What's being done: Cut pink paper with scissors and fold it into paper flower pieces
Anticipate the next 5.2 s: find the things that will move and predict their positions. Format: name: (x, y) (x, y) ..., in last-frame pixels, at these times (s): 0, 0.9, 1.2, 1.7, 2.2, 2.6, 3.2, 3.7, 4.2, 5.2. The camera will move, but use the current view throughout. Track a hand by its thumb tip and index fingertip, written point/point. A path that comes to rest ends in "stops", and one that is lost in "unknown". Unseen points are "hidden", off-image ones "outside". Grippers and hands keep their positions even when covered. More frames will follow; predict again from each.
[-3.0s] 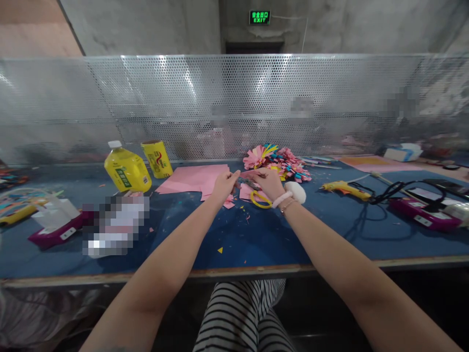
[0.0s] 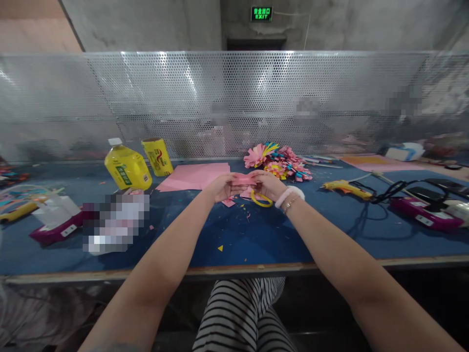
left hand: (238, 179)/(241, 177) (244, 178)/(241, 175) (243, 171)/(242, 178) (244, 173)/(241, 175) (242, 173)/(239, 177) (242, 173)/(239, 176) (251, 180)/(247, 186) (250, 181)/(247, 186) (244, 178)/(239, 182) (239, 179)/(236, 181)
right hand: (252, 181)/(250, 176) (246, 178)/(249, 171) (246, 176)/(252, 175) (247, 178)/(252, 171) (250, 175)/(253, 171) (249, 177)/(253, 171) (247, 177)/(246, 179) (249, 178)/(248, 180) (260, 170)/(258, 170) (250, 181)/(251, 183)

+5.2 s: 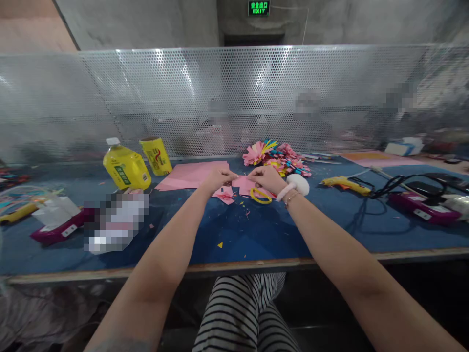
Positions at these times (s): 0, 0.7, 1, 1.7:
small pink paper piece: (243, 179) (237, 168) (237, 171) (232, 170)
scissors with yellow and red handles: (259, 194) (259, 194) (259, 192) (260, 180)
left hand: (238, 177)/(235, 179) (239, 170)/(238, 173) (239, 175)/(237, 175) (234, 168)/(235, 172)
right hand: (248, 178)/(249, 181) (245, 174)/(245, 167) (253, 192)/(262, 189) (250, 172)/(252, 180)

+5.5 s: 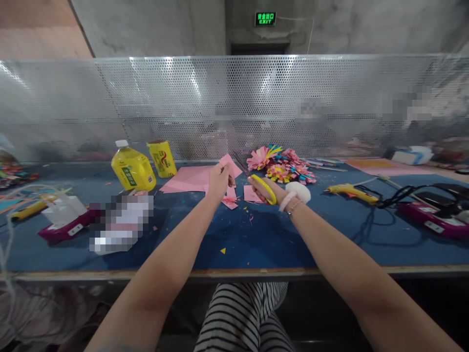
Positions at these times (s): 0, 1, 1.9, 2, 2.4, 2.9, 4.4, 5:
small pink paper piece: (230, 166) (247, 178) (246, 179) (247, 179) (247, 179) (252, 172) (247, 178) (248, 179)
scissors with yellow and red handles: (258, 186) (263, 197) stops
left hand: (230, 164)/(230, 171) (245, 177)/(242, 179) (245, 182)/(245, 178) (244, 182)/(245, 178) (241, 181)/(240, 177) (244, 175)/(244, 171) (242, 175)/(247, 171) (242, 177)/(248, 170)
right hand: (248, 178)/(254, 191) (248, 184)/(253, 187) (251, 181)/(252, 179) (253, 181)/(254, 179) (254, 178)/(252, 177) (261, 174)/(251, 171) (247, 181)/(248, 176) (248, 180)/(249, 174)

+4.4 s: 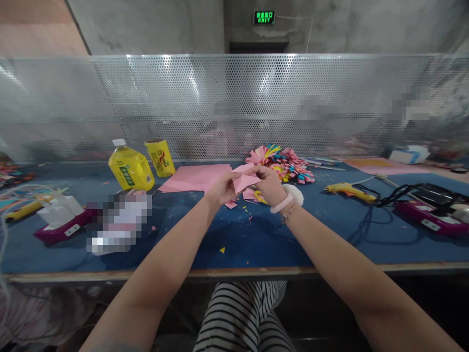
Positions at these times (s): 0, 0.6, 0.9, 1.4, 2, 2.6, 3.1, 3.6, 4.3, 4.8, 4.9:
small pink paper piece: (245, 177) (247, 179) (247, 179) (251, 177) (253, 180) (254, 182) stops
left hand: (241, 174)/(246, 170) (241, 176)/(247, 169) (242, 176)/(244, 172) (249, 175)/(248, 172) (253, 177)/(252, 179) (252, 175)/(252, 182) (253, 175)/(252, 179) (251, 173)/(251, 180) (255, 179)/(256, 181) stops
right hand: (246, 180)/(247, 175) (247, 179)/(248, 173) (248, 180)/(246, 175) (255, 178)/(252, 165) (253, 173)/(252, 170) (251, 173)/(252, 173) (252, 173)/(253, 175) (249, 174)/(247, 173) (253, 172)/(254, 174) stops

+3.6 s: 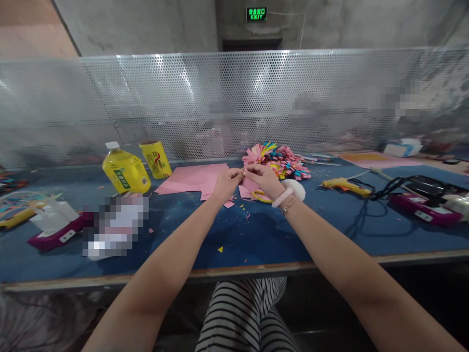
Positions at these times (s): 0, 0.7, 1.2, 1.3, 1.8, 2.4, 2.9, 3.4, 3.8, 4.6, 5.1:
small pink paper piece: (249, 180) (252, 183) (253, 181) (252, 181) (258, 168) (238, 164) (250, 174) (251, 179) (249, 178) (252, 173) (248, 172)
left hand: (247, 172)/(247, 178) (250, 177)/(252, 179) (250, 178)/(252, 180) (249, 178)/(251, 181) (245, 175)/(248, 175) (241, 168)/(238, 174) (248, 177)/(247, 178) (246, 175)/(247, 177) (245, 174)/(244, 176) (252, 173)/(250, 171) (247, 170)/(247, 167)
right hand: (244, 173)/(243, 172) (249, 170)/(250, 173) (252, 169)/(251, 171) (251, 169)/(251, 172) (262, 160)/(260, 161) (252, 175)/(243, 169) (261, 171)/(248, 167) (257, 179)/(250, 177) (255, 178)/(249, 177) (258, 170)/(252, 169) (253, 170)/(247, 167)

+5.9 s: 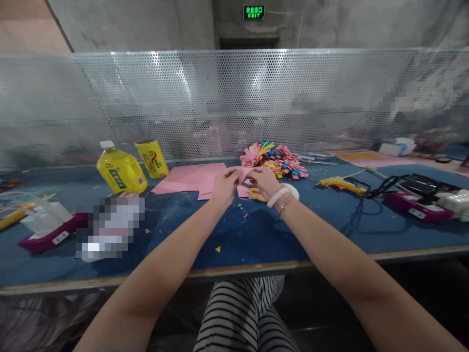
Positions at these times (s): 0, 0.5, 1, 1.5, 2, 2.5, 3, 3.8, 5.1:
small pink paper piece: (244, 173) (238, 173) (238, 175) (242, 175) (241, 177) (244, 177) (241, 178) (239, 179) (236, 180)
left hand: (243, 169)/(241, 168) (237, 169)/(234, 172) (240, 170)/(241, 172) (246, 178)/(244, 176) (244, 181)/(242, 183) (246, 174)/(238, 187) (241, 175)/(242, 176) (240, 174)/(240, 175) (238, 171)/(237, 175)
right hand: (246, 174)/(249, 177) (243, 173)/(246, 173) (243, 171)/(244, 174) (246, 173)/(250, 173) (241, 176)/(243, 179) (245, 174)/(246, 177) (245, 178)/(243, 178) (244, 175)/(241, 176) (243, 179)/(238, 184)

